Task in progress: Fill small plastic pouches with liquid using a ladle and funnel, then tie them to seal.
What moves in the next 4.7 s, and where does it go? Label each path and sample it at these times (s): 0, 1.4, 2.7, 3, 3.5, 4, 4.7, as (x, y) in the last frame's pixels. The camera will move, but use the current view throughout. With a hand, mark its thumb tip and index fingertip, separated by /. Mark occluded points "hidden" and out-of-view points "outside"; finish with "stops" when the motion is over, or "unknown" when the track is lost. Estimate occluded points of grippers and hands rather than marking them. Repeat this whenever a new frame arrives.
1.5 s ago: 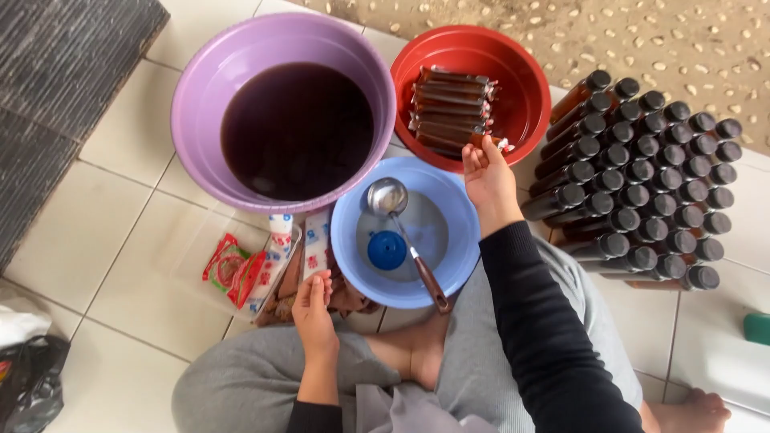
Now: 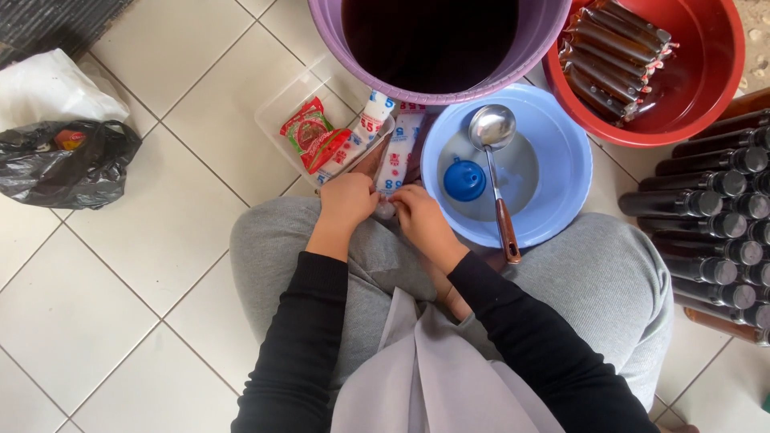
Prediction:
clear narrow plastic pouch: hidden hidden hidden hidden (428, 172) (406, 200) (366, 165)
left hand: (377, 196)/(369, 196) (389, 193)/(377, 200) (396, 174)/(385, 199) (398, 172)/(386, 195) (391, 167)/(392, 200) (396, 177)/(404, 176) (366, 168)/(373, 160)
right hand: (394, 203)/(388, 200) (391, 222)/(383, 217) (398, 199)/(397, 195) (396, 199)/(399, 198) (470, 169)/(464, 166) (385, 249)/(392, 251) (417, 242)/(408, 241)

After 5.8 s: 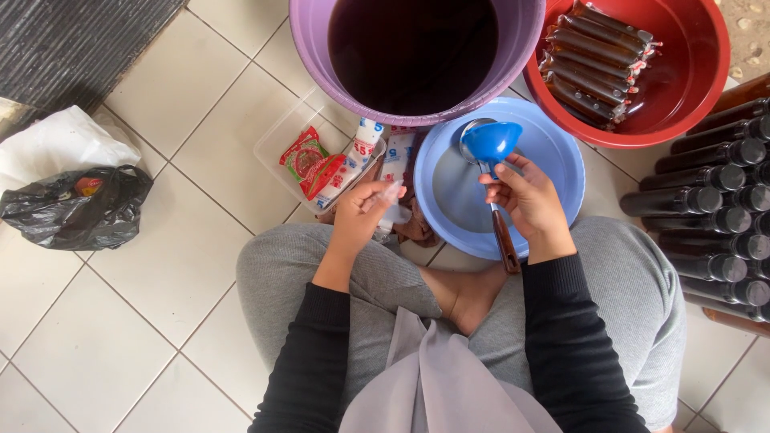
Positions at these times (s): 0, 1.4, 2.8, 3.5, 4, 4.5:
steel ladle with wooden handle: (496, 210) (496, 210) (496, 210) (501, 185) (514, 100) (431, 65)
small blue funnel: (491, 143) (443, 180) (418, 193) (363, 124) (385, 127) (394, 128)
left hand: (397, 195)/(400, 183) (421, 213)/(417, 203) (412, 218)/(413, 220) (387, 142)/(365, 168) (396, 146)/(385, 147) (402, 143)/(385, 149)
right hand: (497, 167)/(504, 155) (444, 202)/(466, 190) (429, 220)/(431, 205) (524, 230)/(484, 210) (553, 167)/(556, 139) (461, 107)/(465, 102)

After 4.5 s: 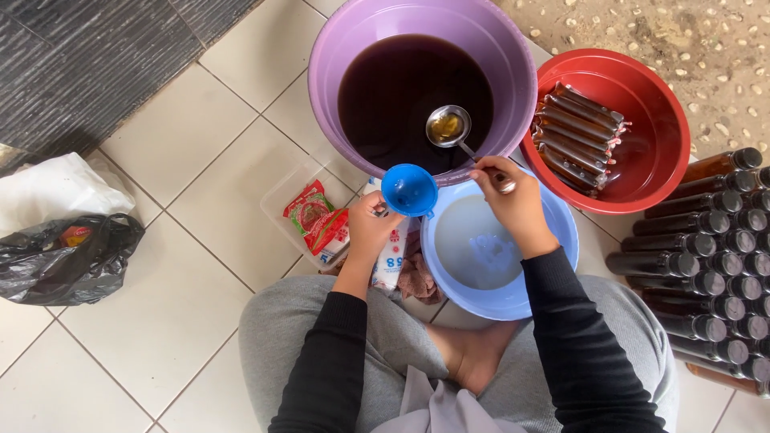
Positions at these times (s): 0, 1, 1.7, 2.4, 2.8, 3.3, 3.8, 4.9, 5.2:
steel ladle with wooden handle: (469, 152) (493, 212) (524, 163) (476, 158) (510, 162) (493, 206) (490, 225) (483, 146) (500, 165)
small blue funnel: (409, 190) (407, 187) (408, 187) (392, 178) (391, 177) (392, 183) (400, 186) (384, 174) (382, 173)
left hand: (416, 204)/(399, 209) (410, 207)/(399, 208) (410, 209)/(405, 202) (393, 203)/(398, 195) (396, 202)/(396, 200) (397, 203)/(401, 205) (396, 204)/(401, 207) (387, 198)/(381, 174) (387, 198)/(391, 191)
right hand: (472, 174)/(476, 170) (530, 315)/(523, 294) (526, 249)/(529, 234) (500, 168)/(501, 164) (574, 209)/(569, 183) (541, 314)/(542, 281) (534, 330)/(536, 317) (516, 165)/(518, 157) (559, 241)/(559, 214)

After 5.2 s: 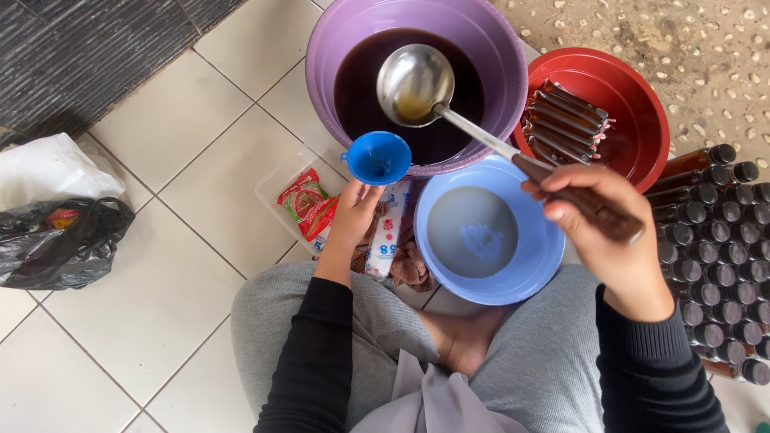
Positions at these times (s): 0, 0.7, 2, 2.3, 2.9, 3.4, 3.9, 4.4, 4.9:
steel ladle with wooden handle: (493, 143) (503, 145) (520, 112) (507, 149) (484, 188) (487, 182) (477, 140) (494, 127) (499, 189)
left hand: (382, 181)/(386, 176) (384, 181)/(387, 171) (384, 187)/(388, 167) (387, 182)/(390, 177) (385, 182)/(392, 178) (383, 181)/(388, 184) (382, 187)/(387, 174) (389, 183)/(392, 179) (385, 184)/(377, 200)
right hand: (548, 212)/(548, 187) (567, 184)/(557, 168) (539, 159)/(556, 142) (577, 209)/(567, 181) (529, 270)/(523, 242) (538, 281)/(536, 260) (469, 177)/(476, 165) (549, 167)/(547, 154) (553, 274)/(543, 258)

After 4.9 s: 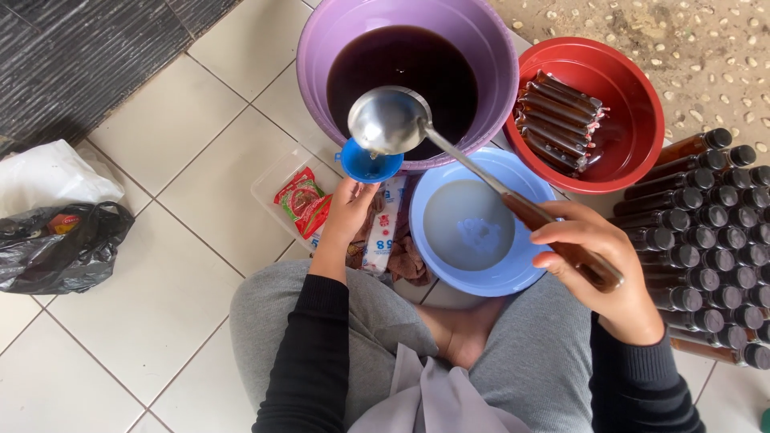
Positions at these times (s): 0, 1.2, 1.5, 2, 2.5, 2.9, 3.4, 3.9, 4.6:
steel ladle with wooden handle: (475, 171) (487, 104) (472, 157) (543, 220) (499, 252) (527, 261) stops
small blue funnel: (372, 161) (388, 161) (383, 161) (383, 164) (400, 202) (423, 226) (464, 255) (461, 253) (455, 250)
clear narrow plastic pouch: hidden hidden hidden hidden hidden hidden (420, 243) (423, 257) (425, 265)
left hand: (378, 178)/(370, 194) (389, 180)/(391, 182) (385, 180)/(389, 177) (388, 188)/(387, 180) (397, 226)/(406, 209) (415, 244)/(427, 240) (421, 240)/(427, 245) (422, 259)/(435, 234) (438, 266)/(433, 271)
right hand: (540, 258)/(531, 243) (544, 147)/(546, 137) (531, 248)/(530, 220) (590, 281)/(585, 272) (505, 279)/(510, 265) (442, 266)/(443, 247) (461, 253)/(461, 234) (425, 257)/(418, 251) (425, 264)/(418, 258)

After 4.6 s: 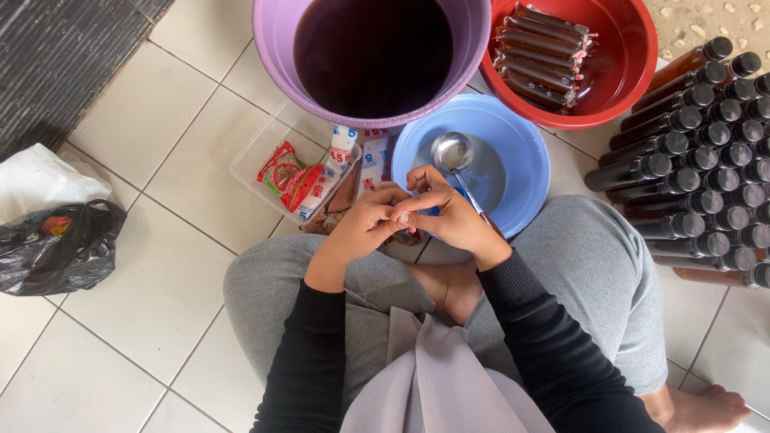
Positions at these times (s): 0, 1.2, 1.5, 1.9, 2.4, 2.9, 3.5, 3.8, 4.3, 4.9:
clear narrow plastic pouch: (401, 221) (372, 177) (366, 176) (345, 184) (297, 201) (316, 160) (176, 175) (181, 160) (188, 149) (292, 134)
red and green packet: (289, 176) (289, 176) (289, 176) (289, 176) (289, 176) (289, 176) (278, 171) (294, 149) (303, 178) (303, 178)
left hand: (414, 221)/(411, 227) (348, 163)/(363, 165) (343, 163)/(358, 166) (326, 161)/(343, 176) (348, 140)/(351, 144) (365, 117)/(374, 127) (147, 155)/(164, 150) (152, 138)/(169, 135) (166, 129)/(183, 127) (286, 133)/(293, 130)
right hand: (399, 221)/(391, 215) (378, 188)/(390, 177) (381, 192)/(385, 176) (348, 201)/(348, 168) (351, 139)/(342, 140) (388, 100)/(395, 114) (303, 179)/(292, 173) (309, 153)/(307, 149) (283, 153)/(284, 154) (306, 134)/(304, 130)

